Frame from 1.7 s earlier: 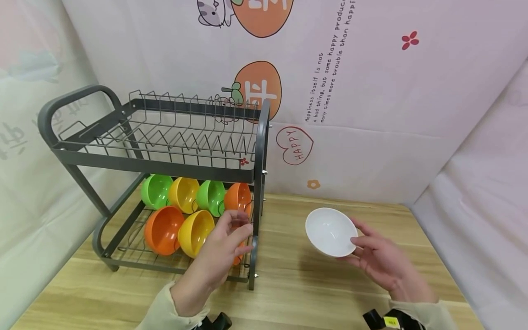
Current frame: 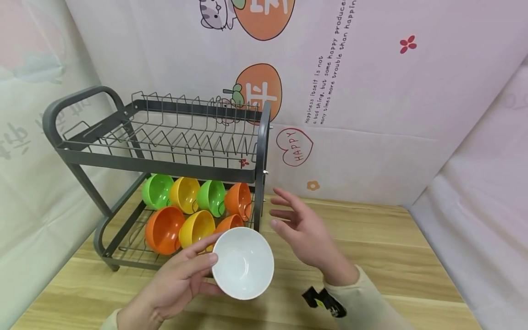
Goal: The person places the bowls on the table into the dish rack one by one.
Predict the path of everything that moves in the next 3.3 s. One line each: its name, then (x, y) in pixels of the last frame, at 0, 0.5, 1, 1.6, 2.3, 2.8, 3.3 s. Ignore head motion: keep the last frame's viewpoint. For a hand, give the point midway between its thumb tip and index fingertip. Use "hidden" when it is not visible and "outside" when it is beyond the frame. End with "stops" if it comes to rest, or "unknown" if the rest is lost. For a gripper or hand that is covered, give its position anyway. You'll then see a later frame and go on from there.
white bowl: (243, 263) (218, 255) (121, 215) (130, 223) (135, 226) (136, 227) hidden
left hand: (228, 244) (201, 239) (113, 216) (133, 223) (135, 223) (125, 222) unknown
right hand: (276, 205) (255, 199) stops

